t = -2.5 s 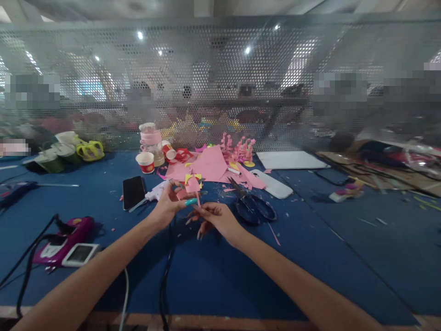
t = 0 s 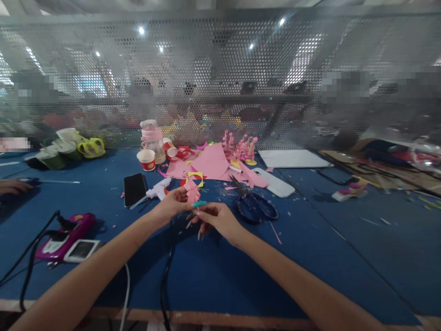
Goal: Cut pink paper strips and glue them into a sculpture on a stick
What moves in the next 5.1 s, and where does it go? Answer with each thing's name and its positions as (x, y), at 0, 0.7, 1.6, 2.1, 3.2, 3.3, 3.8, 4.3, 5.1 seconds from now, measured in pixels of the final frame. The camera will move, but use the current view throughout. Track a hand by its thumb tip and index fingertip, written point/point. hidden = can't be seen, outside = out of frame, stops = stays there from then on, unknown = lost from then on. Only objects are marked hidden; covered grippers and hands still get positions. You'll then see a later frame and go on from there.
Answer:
pink paper strip sculpture on a stick: (193, 193) (201, 181) (193, 192) (196, 193) (195, 191) (195, 191) (190, 192) (191, 193) (195, 196)
left hand: (201, 205)/(199, 194) (184, 185)/(193, 182) (198, 199)/(195, 192) (196, 196)/(189, 178) (195, 197)/(186, 174) (195, 199)/(189, 175) (191, 189)/(186, 178) (192, 192)/(187, 177) (196, 197)/(192, 184)
right hand: (195, 212)/(193, 213) (202, 201)/(199, 205) (195, 207)/(193, 212) (197, 208)/(192, 213) (198, 206)/(194, 212) (199, 205)/(194, 210) (194, 210)/(192, 216) stops

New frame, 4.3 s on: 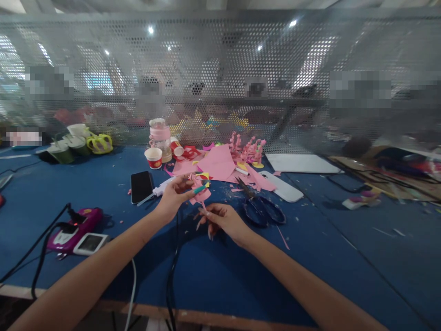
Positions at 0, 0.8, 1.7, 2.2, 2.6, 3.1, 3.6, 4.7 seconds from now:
left hand: (200, 191)/(195, 176) (204, 196)/(200, 183) (195, 188)/(195, 178) (199, 192)/(196, 185) (201, 191)/(200, 184) (205, 198)/(202, 182) (206, 192)/(205, 196) (203, 192)/(199, 193)

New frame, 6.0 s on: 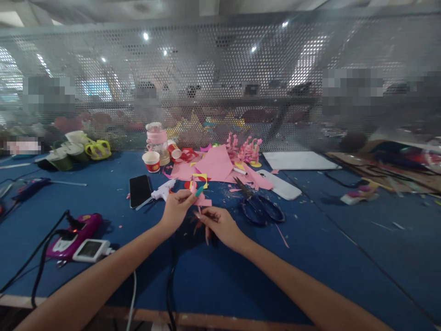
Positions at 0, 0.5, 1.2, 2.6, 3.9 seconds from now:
pink paper strip sculpture on a stick: (199, 198) (199, 197) (198, 198) (189, 193) (197, 206)
white hot glue gun: (163, 191) (163, 191) (163, 191) (199, 175) (238, 197)
left hand: (198, 194)/(195, 203) (196, 195)/(198, 199) (197, 192)/(194, 202) (184, 189)/(184, 198) (198, 196)/(195, 208)
right hand: (195, 216)/(198, 222) (195, 216)/(198, 222) (210, 205)/(215, 222) (192, 174)/(191, 177) (232, 210)/(218, 210)

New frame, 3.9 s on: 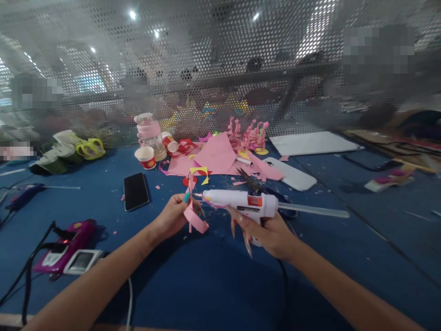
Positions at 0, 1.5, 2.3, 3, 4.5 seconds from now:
pink paper strip sculpture on a stick: (194, 210) (196, 209) (195, 200) (194, 200) (198, 205)
white hot glue gun: (241, 202) (242, 203) (229, 195) (221, 204) (221, 204)
right hand: (234, 216)/(218, 214) (231, 217)/(216, 216) (235, 198)/(235, 186) (199, 203)/(201, 198) (203, 200)/(205, 192)

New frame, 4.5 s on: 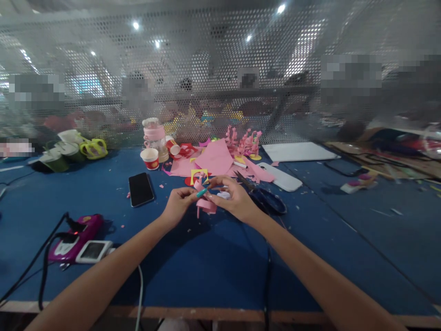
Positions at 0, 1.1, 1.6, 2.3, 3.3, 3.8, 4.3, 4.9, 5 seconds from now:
pink paper strip sculpture on a stick: (203, 200) (204, 202) (203, 202) (202, 204) (197, 193) (193, 191) (194, 187) (198, 190) (198, 191)
left hand: (205, 193)/(201, 199) (206, 194)/(201, 200) (206, 194)/(199, 202) (207, 195)/(198, 203) (194, 186)/(193, 193) (187, 179)/(187, 185) (188, 182)/(189, 186) (198, 188)/(188, 174) (198, 189)/(189, 173)
right hand: (207, 195)/(208, 188) (208, 196)/(212, 185) (208, 197)/(206, 186) (208, 199)/(206, 188) (209, 207)/(209, 190) (218, 193)/(218, 200) (203, 203)/(200, 212) (200, 204)/(200, 213) (199, 206)/(200, 215)

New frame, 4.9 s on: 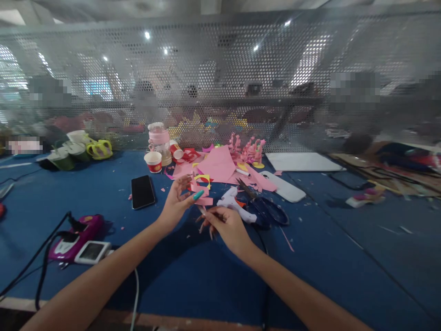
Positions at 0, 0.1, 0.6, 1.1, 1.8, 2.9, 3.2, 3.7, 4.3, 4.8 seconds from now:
left hand: (200, 194)/(190, 179) (200, 195)/(192, 178) (199, 192)/(194, 184) (200, 193)/(197, 181) (197, 192)/(192, 187) (201, 194)/(198, 185) (201, 194)/(199, 185) (201, 193)/(199, 183) (198, 191)/(198, 182) (197, 193)/(182, 174)

